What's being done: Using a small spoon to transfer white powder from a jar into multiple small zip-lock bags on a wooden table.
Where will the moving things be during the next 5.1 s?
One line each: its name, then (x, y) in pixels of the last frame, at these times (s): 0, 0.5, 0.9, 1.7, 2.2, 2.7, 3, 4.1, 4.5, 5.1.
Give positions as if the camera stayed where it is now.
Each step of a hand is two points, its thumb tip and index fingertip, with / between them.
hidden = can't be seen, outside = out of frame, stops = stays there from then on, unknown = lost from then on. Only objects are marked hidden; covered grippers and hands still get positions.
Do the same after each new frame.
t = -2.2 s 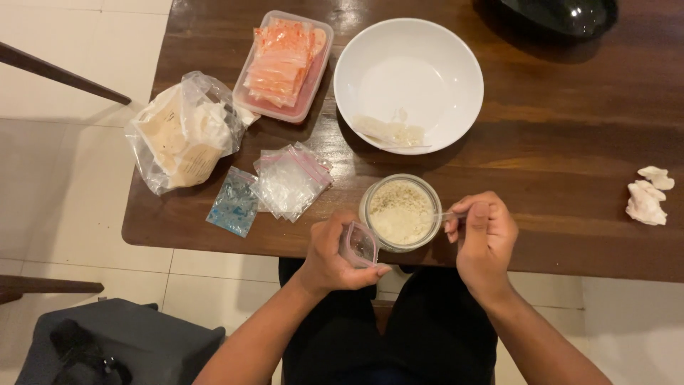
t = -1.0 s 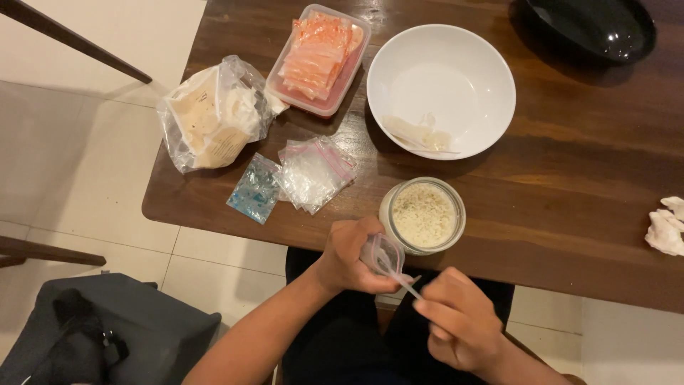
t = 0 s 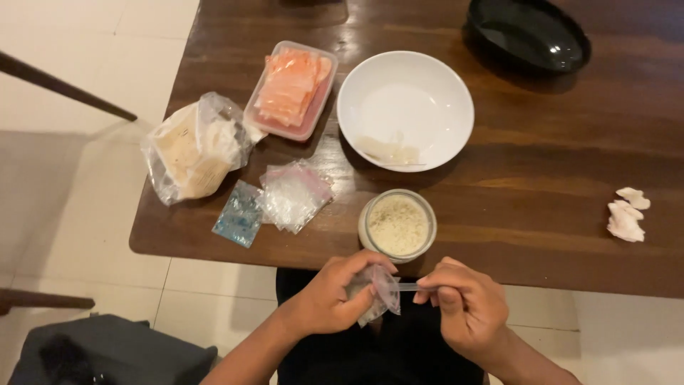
small clear plastic spoon: (404, 287) (414, 296) (421, 289) (414, 294) (419, 291) (422, 291) (427, 292) (437, 239) (436, 232) (435, 220)
small clear zip-lock bag with pink seal: (377, 293) (381, 293) (383, 288) (384, 293) (379, 287) (384, 289) (385, 290) (350, 246) stops
left hand: (376, 286)/(394, 270) (375, 290)/(394, 272) (378, 279)/(395, 275) (379, 286)/(395, 276) (377, 278)/(391, 273) (379, 288)/(395, 274) (383, 287)/(398, 275) (381, 266)/(352, 239) stops
right hand: (446, 292)/(420, 283) (457, 299)/(431, 295) (473, 301)/(446, 295) (464, 312)/(437, 301) (479, 315)/(449, 303) (483, 313)/(455, 301) (486, 309)/(460, 298) (457, 240)/(457, 238) (449, 238)/(452, 237) (456, 215)/(445, 221)

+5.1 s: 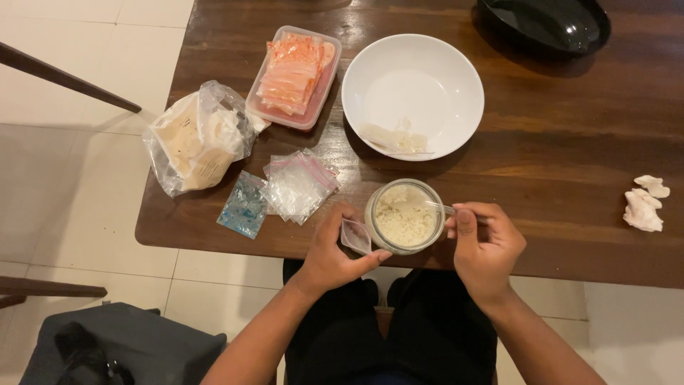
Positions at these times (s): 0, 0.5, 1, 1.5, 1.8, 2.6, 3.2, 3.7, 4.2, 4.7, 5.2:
small clear plastic spoon: (444, 209) (438, 208) (446, 210) (433, 241) (425, 251) (394, 288) (395, 288) (450, 236) (445, 229) (445, 223) (441, 220)
small clear zip-lock bag with pink seal: (355, 236) (356, 241) (355, 243) (365, 254) (367, 258) (369, 271) (368, 268) (355, 247) (337, 226) (352, 232) (346, 236)
left hand: (387, 254)/(353, 229) (389, 265)/(352, 235) (392, 264)/(359, 234) (400, 278)/(357, 250) (402, 279)/(358, 251) (400, 287)/(366, 252) (402, 286)/(363, 260) (391, 268)/(354, 243) (365, 234)/(345, 220) (386, 244)/(352, 224) (383, 251)/(345, 227)
right hand: (465, 203)/(454, 209) (491, 195)/(464, 203) (522, 200)/(493, 205) (496, 232)/(474, 236) (486, 247)/(465, 248) (428, 317)/(404, 303) (427, 320)/(405, 306) (512, 259)/(492, 247) (473, 233)/(450, 235) (478, 209)/(453, 220) (483, 205)/(457, 215)

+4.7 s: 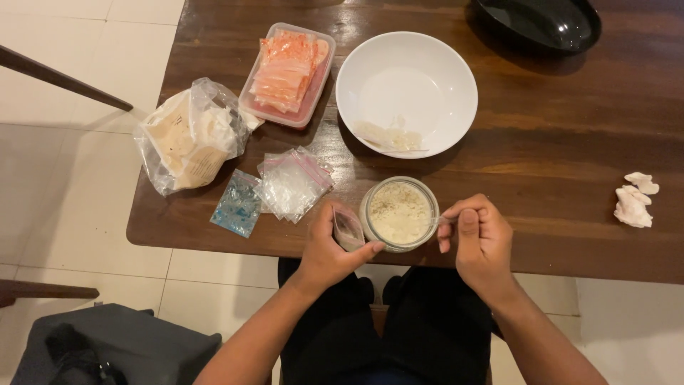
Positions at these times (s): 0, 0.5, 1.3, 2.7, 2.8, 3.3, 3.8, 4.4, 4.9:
small clear plastic spoon: (439, 220) (436, 218) (441, 211) (394, 287) (399, 292) (390, 295) (435, 243) (438, 220) (438, 215)
small clear zip-lock bag with pink seal: (347, 230) (341, 234) (352, 239) (367, 265) (368, 265) (370, 273) (364, 262) (349, 247) (355, 248)
left hand: (381, 242)/(347, 222) (378, 249)/(340, 225) (384, 256)/(349, 229) (398, 289)/(362, 251) (400, 290)/(362, 250) (396, 293)/(365, 256) (392, 283)/(366, 251) (377, 264)/(351, 241) (382, 267)/(353, 243)
right hand: (472, 206)/(448, 218) (477, 203)/(451, 213) (513, 203)/(482, 205) (439, 334)/(416, 312) (437, 336)/(414, 314) (430, 336)/(408, 317) (519, 266)/(487, 253) (483, 212)/(450, 219) (483, 198)/(452, 211)

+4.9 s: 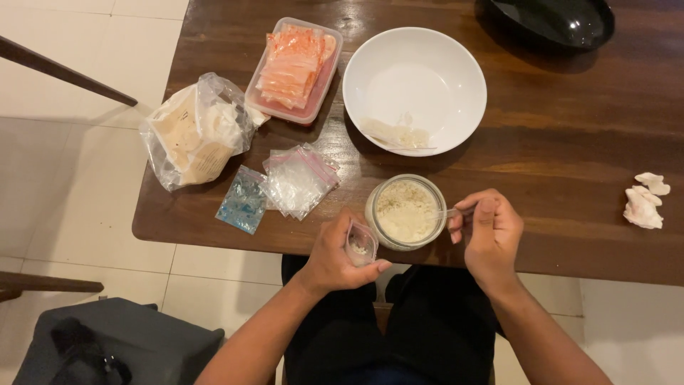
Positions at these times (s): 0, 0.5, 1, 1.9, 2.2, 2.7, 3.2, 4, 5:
small clear plastic spoon: (446, 213) (443, 213) (445, 209) (403, 280) (397, 286) (400, 288) (457, 225) (443, 219) (442, 208)
small clear zip-lock bag with pink seal: (361, 245) (361, 244) (361, 245) (369, 260) (370, 261) (375, 269) (370, 259) (365, 255) (358, 243)
left hand: (388, 265)/(359, 240) (392, 268)/(357, 240) (391, 263)/(357, 242) (401, 273)/(364, 250) (403, 274)/(362, 253) (406, 282)/(368, 257) (402, 275)/(361, 251) (397, 269)/(360, 252) (391, 258)/(355, 238)
right hand: (491, 197)/(459, 209) (495, 197)/(463, 209) (515, 197)/(483, 201) (446, 318)/(426, 297) (434, 335)/(412, 307) (434, 330)/(412, 307) (537, 249)/(508, 236) (483, 209)/(454, 218) (513, 197)/(483, 203)

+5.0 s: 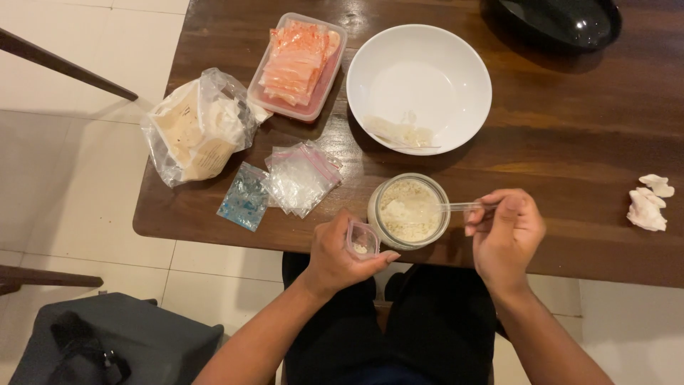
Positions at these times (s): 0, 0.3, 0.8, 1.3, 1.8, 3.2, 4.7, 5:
small clear plastic spoon: (446, 206) (442, 231) (400, 278) (400, 288) (402, 289) (456, 213) stops
small clear zip-lock bag with pink seal: (361, 241) (365, 246) (371, 255) (379, 269) (379, 266) (326, 225) (352, 218) (359, 224)
left hand: (393, 256)/(358, 236) (399, 263)/(360, 240) (406, 275)/(365, 246) (413, 289)/(379, 256) (409, 292)/(376, 258) (309, 195)/(352, 200) (386, 238)/(349, 210) (390, 246)/(353, 215)
right hand: (518, 196)/(487, 202) (521, 231)/(491, 232) (443, 317)/(421, 296) (441, 335)/(417, 311) (436, 332)/(415, 307) (455, 218)/(445, 200) (465, 207)/(451, 212) (471, 198)/(454, 207)

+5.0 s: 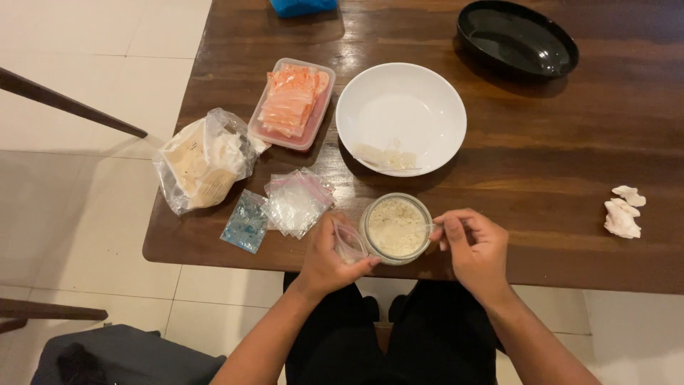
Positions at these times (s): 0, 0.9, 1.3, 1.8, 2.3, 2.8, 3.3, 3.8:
small clear plastic spoon: (430, 224) (392, 242) (354, 272) (424, 224) (420, 239) stops
small clear zip-lock bag with pink seal: (349, 242) (356, 248) (349, 252) (331, 250) (423, 254) (417, 271) (391, 262) (415, 136)
left hand: (379, 261)/(344, 233) (379, 264)/(348, 242) (378, 271)/(349, 243) (366, 266)/(332, 238) (410, 254)/(404, 230) (393, 259)/(403, 261) (376, 248)/(379, 251) (283, 187)/(290, 185)
right hand: (448, 212)/(434, 221) (438, 222)/(428, 226) (372, 288)/(375, 285) (456, 215)/(448, 219) (442, 305)/(456, 241) (443, 274)/(428, 267) (404, 257)/(400, 246) (429, 122)/(434, 125)

